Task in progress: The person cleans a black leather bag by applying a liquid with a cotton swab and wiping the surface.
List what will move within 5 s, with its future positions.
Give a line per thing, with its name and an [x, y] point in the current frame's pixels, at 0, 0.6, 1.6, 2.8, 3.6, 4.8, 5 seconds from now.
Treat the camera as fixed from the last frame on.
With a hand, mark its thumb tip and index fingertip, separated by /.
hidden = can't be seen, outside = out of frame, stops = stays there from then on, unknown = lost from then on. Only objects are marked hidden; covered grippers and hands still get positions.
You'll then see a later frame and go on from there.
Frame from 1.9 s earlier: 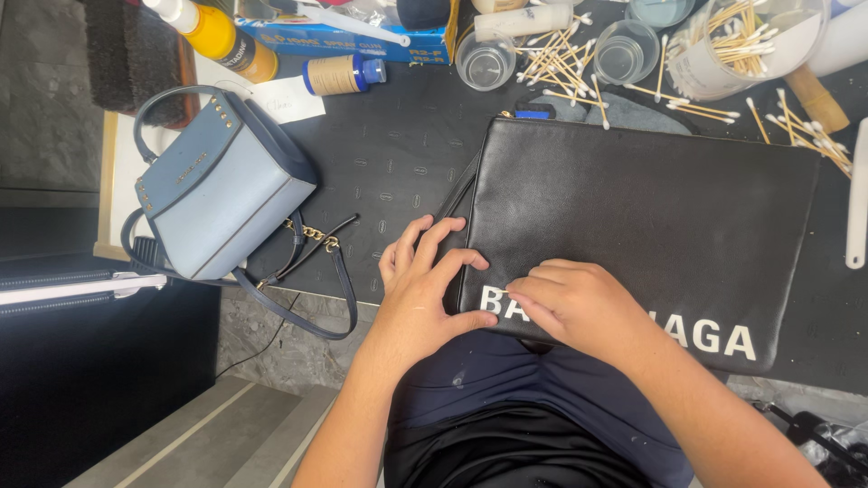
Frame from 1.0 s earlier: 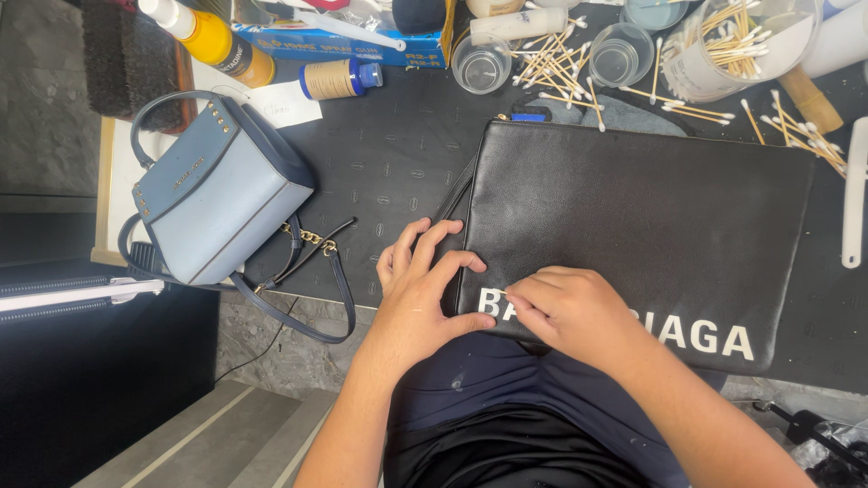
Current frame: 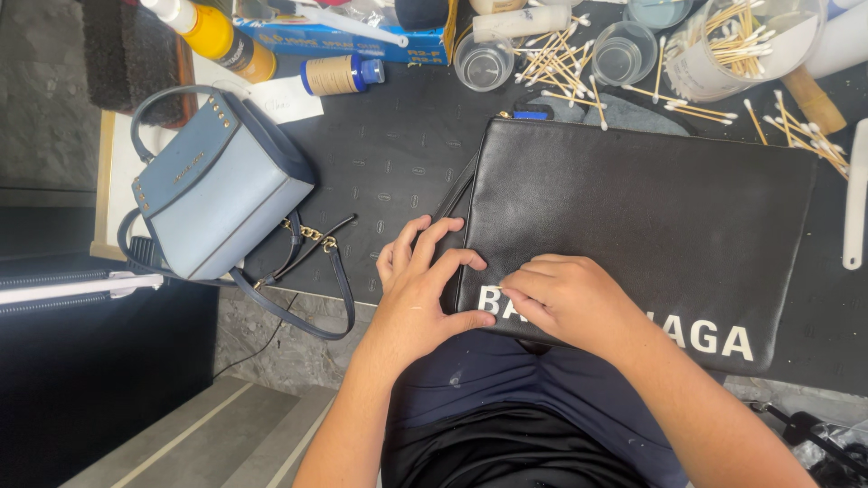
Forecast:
wooden cotton swab: [502, 287] [508, 295] [503, 297] [502, 301] [533, 131] [508, 301] [506, 300]
right hand: [509, 301]/[507, 290] [518, 302]/[514, 293] [519, 307]/[509, 294] [509, 311]/[511, 306] [540, 140]/[545, 135] [514, 307]/[515, 298] [512, 307]/[512, 301]

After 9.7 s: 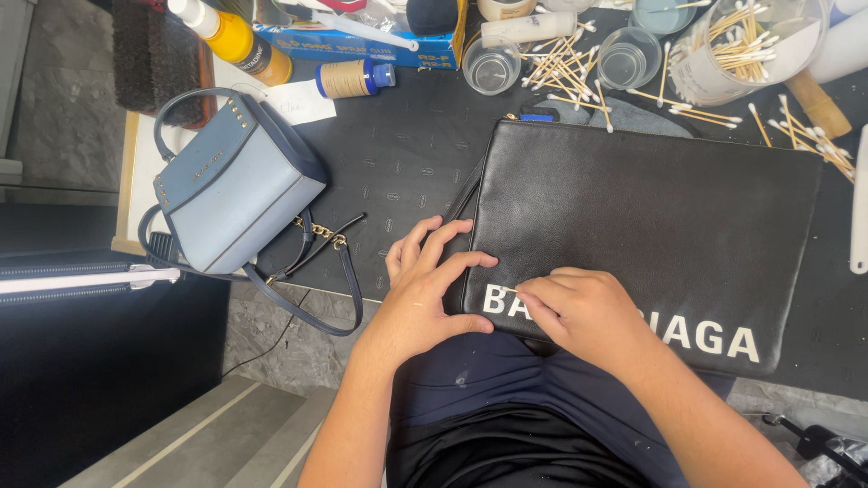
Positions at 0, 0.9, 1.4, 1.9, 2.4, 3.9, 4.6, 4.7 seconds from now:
wooden cotton swab: [515, 290] [510, 290] [503, 289] [593, 274] [590, 272] [572, 272] [580, 276] [579, 277]
left hand: [491, 341]/[491, 272] [489, 341]/[489, 272] [491, 343]/[491, 273] [498, 303]/[486, 270] [503, 293]/[485, 266] [502, 295]/[490, 267] [497, 302]/[481, 269] [495, 303]/[481, 270]
right hand: [521, 299]/[522, 292] [513, 300]/[512, 293] [510, 301]/[509, 291] [595, 279]/[591, 276] [586, 276]/[590, 269] [573, 278]/[571, 274] [577, 280]/[581, 278] [577, 281]/[580, 278]

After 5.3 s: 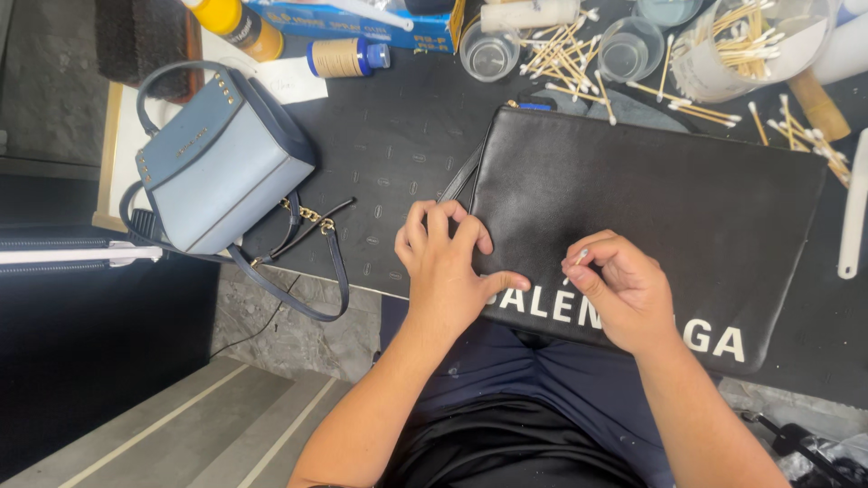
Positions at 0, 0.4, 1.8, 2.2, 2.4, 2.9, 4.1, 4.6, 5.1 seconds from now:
wooden cotton swab: [575, 266] [574, 267] [576, 269] [570, 270] [571, 271] [570, 271] [570, 272] [573, 272] [561, 285]
left hand: [522, 289]/[480, 254] [504, 289]/[479, 255] [508, 284]/[486, 255] [521, 285]/[481, 257] [495, 291]/[487, 256] [493, 289]/[487, 256] [503, 287]/[482, 255] [502, 285]/[483, 254] [470, 274]/[478, 258]
right hand: [573, 270]/[578, 267] [574, 272]/[579, 269] [574, 272]/[576, 270] [570, 275]/[572, 272] [568, 275]/[572, 272] [565, 275]/[569, 274] [568, 276]/[571, 273] [574, 277]/[578, 267] [562, 294]/[565, 285]

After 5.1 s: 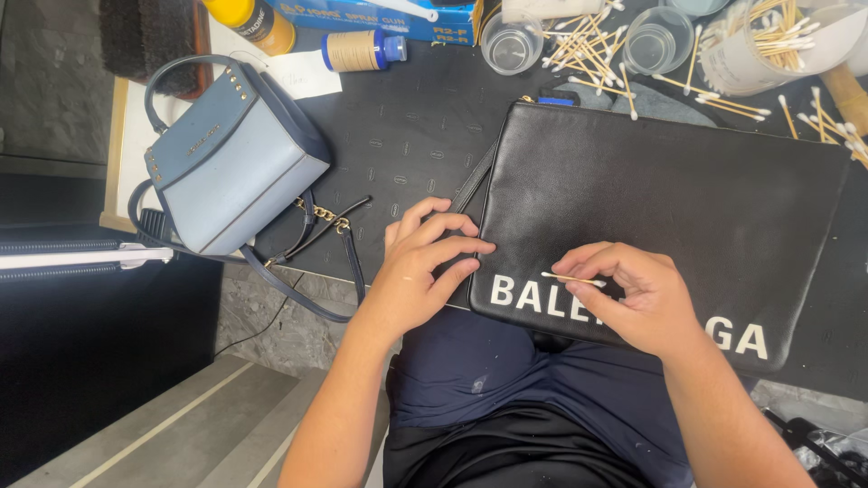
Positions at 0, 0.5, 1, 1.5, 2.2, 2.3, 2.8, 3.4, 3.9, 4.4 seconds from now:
wooden cotton swab: [572, 279] [533, 285] [527, 283] [582, 106] [536, 22] [544, 68] [527, 276] stops
left hand: [480, 268]/[487, 251] [498, 304]/[480, 246] [500, 325]/[490, 244] [463, 235]/[453, 223] [467, 238]/[458, 208] [475, 252]/[469, 210] [495, 308]/[499, 238] stops
right hand: [574, 288]/[577, 280] [536, 295]/[535, 283] [529, 290]/[533, 282] [576, 107]/[580, 105] [533, 24]/[538, 21] [543, 73]/[551, 67] [530, 286]/[533, 274] stops

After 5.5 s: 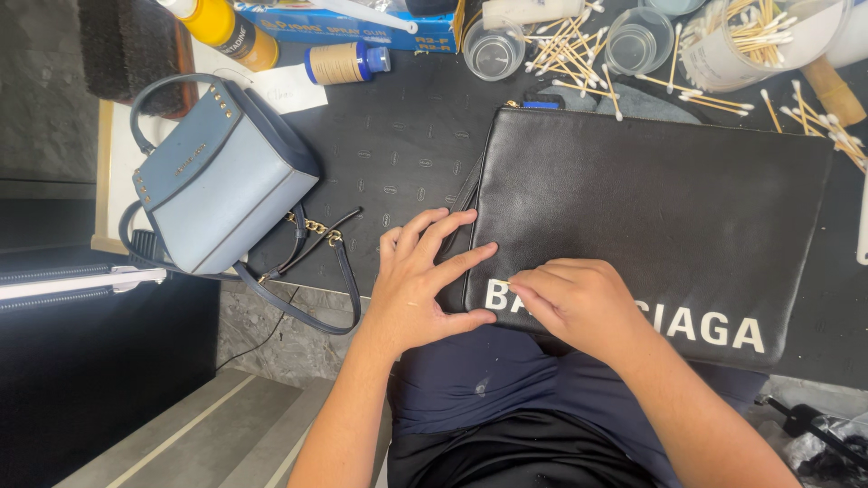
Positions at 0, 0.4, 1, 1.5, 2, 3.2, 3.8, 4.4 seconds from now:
right hand: [515, 291]/[518, 283] [514, 292]/[516, 286] [515, 293]/[516, 282] [515, 294]/[518, 286] [517, 297]/[519, 289] [515, 301]/[517, 296] stops

